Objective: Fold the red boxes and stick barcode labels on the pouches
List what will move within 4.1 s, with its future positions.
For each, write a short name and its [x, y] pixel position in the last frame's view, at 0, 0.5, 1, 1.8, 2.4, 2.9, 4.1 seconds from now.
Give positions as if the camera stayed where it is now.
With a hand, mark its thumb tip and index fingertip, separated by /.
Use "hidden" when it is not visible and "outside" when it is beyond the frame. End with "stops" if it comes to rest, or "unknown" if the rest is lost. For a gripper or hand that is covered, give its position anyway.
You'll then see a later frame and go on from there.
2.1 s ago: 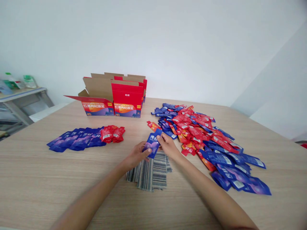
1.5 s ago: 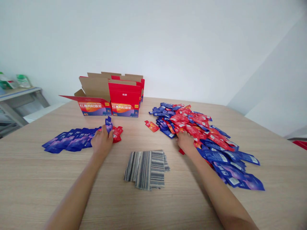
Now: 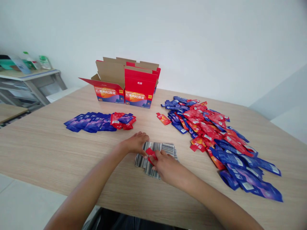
red pouch: [152, 155] [158, 162] [161, 162] [160, 150] [168, 152] [160, 161] [153, 145]
right hand: [154, 166]/[151, 160] [154, 163]/[148, 148] [158, 158]/[152, 148] [159, 154]/[153, 149] [166, 144]/[160, 143] [155, 155]/[156, 150] [152, 150]/[151, 140]

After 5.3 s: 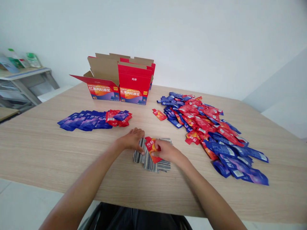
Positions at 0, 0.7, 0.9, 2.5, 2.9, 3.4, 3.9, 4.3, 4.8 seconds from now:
red pouch: [153, 149] [160, 139] [161, 146] [150, 146] [159, 157] [151, 130] [138, 122] [129, 118] [135, 120]
red pouch: hidden hidden hidden hidden [195, 137] [195, 137] [192, 133] [192, 134] [186, 137]
left hand: [143, 154]/[143, 140] [144, 154]/[142, 140] [144, 154]/[142, 140] [142, 153]/[142, 140] [143, 152]/[144, 140] [155, 135]/[153, 130] unknown
right hand: [154, 153]/[157, 149] [158, 139]/[158, 134] [159, 141]/[159, 140] [148, 155]/[153, 148] [155, 150]/[164, 156] [164, 130]/[150, 129] [184, 135]/[189, 130] [183, 137]/[187, 134] [182, 141]/[179, 133]

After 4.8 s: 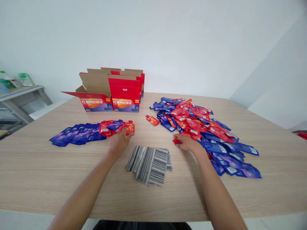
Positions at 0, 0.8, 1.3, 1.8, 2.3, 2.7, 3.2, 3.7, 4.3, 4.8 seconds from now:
red pouch: [179, 140] [153, 147] [145, 152] [142, 153] [149, 169] [150, 168] [153, 162] [163, 166] [142, 160] [151, 171]
stack of barcode labels: [150, 164] [150, 164] [142, 164] [143, 164] [145, 168] [145, 168] [144, 170] [147, 169] [143, 170] [147, 168]
left hand: [132, 134]/[127, 130] [146, 160]/[141, 146] [142, 158]/[141, 147] [142, 157]/[141, 148] [146, 163]/[146, 154] [144, 162]/[147, 152] [144, 163]/[147, 154] [144, 163]/[147, 155] [143, 162]/[144, 150] [144, 163]/[144, 152]
right hand: [177, 145]/[173, 136] [155, 144]/[159, 143] [146, 155]/[141, 147] [146, 160]/[143, 150] [153, 177]/[149, 164] [153, 176]/[150, 163] [154, 165]/[152, 155] [164, 173]/[162, 167] [145, 171]/[145, 156] [156, 185]/[150, 171]

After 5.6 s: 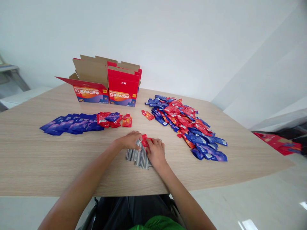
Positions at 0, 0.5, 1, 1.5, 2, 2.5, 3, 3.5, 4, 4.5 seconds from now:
red pouch: [146, 143] [160, 161] [146, 148] [154, 157] [163, 166] [145, 152] [133, 167] [154, 170] [143, 158] [150, 173]
stack of barcode labels: [140, 155] [145, 154] [142, 155] [144, 155] [145, 156] [144, 156] [145, 153] [147, 153] [149, 150] [148, 153]
right hand: [147, 147]/[147, 140] [161, 161]/[156, 157] [149, 155]/[142, 144] [150, 162]/[145, 154] [161, 167]/[164, 154] [148, 157]/[145, 149] [143, 172]/[131, 163] [163, 178]/[151, 170] [150, 165]/[143, 158] [157, 177]/[151, 173]

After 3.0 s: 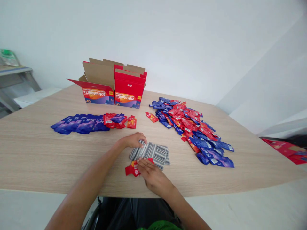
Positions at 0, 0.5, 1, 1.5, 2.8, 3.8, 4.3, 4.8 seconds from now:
red pouch: [138, 168] [158, 173] [147, 159] [155, 175] [127, 122] stops
red pouch: hidden hidden hidden hidden [188, 134] [183, 135] [154, 156] [156, 160]
left hand: [142, 148]/[146, 145] [142, 149]/[146, 146] [143, 149]/[146, 146] [143, 148]/[146, 146] [128, 120]/[129, 121] [138, 126]/[138, 130] [149, 146]/[148, 141] [147, 150]/[148, 145]
right hand: [147, 173]/[136, 164] [168, 181]/[156, 172] [155, 167]/[147, 160] [162, 179]/[155, 175] [186, 136]/[190, 136] [191, 125]/[187, 131] [149, 150]/[148, 146] [153, 154]/[148, 152]

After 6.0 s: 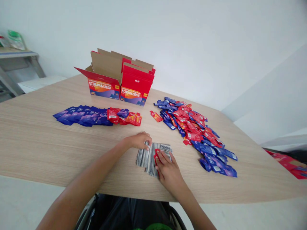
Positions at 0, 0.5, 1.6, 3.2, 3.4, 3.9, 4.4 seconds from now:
red pouch: [157, 157] [157, 157] [153, 161] [158, 156] [152, 150] [158, 157] [153, 149]
left hand: [147, 150]/[149, 147] [147, 148]/[148, 146] [147, 148]/[149, 146] [150, 140]/[148, 144] [150, 141]/[152, 139] [147, 149]/[150, 144] [147, 148]/[150, 143]
right hand: [158, 166]/[153, 157] [159, 168]/[154, 159] [155, 168]/[155, 152] [164, 150]/[162, 144] [155, 158]/[151, 148] [158, 171]/[154, 159] [150, 155]/[150, 144]

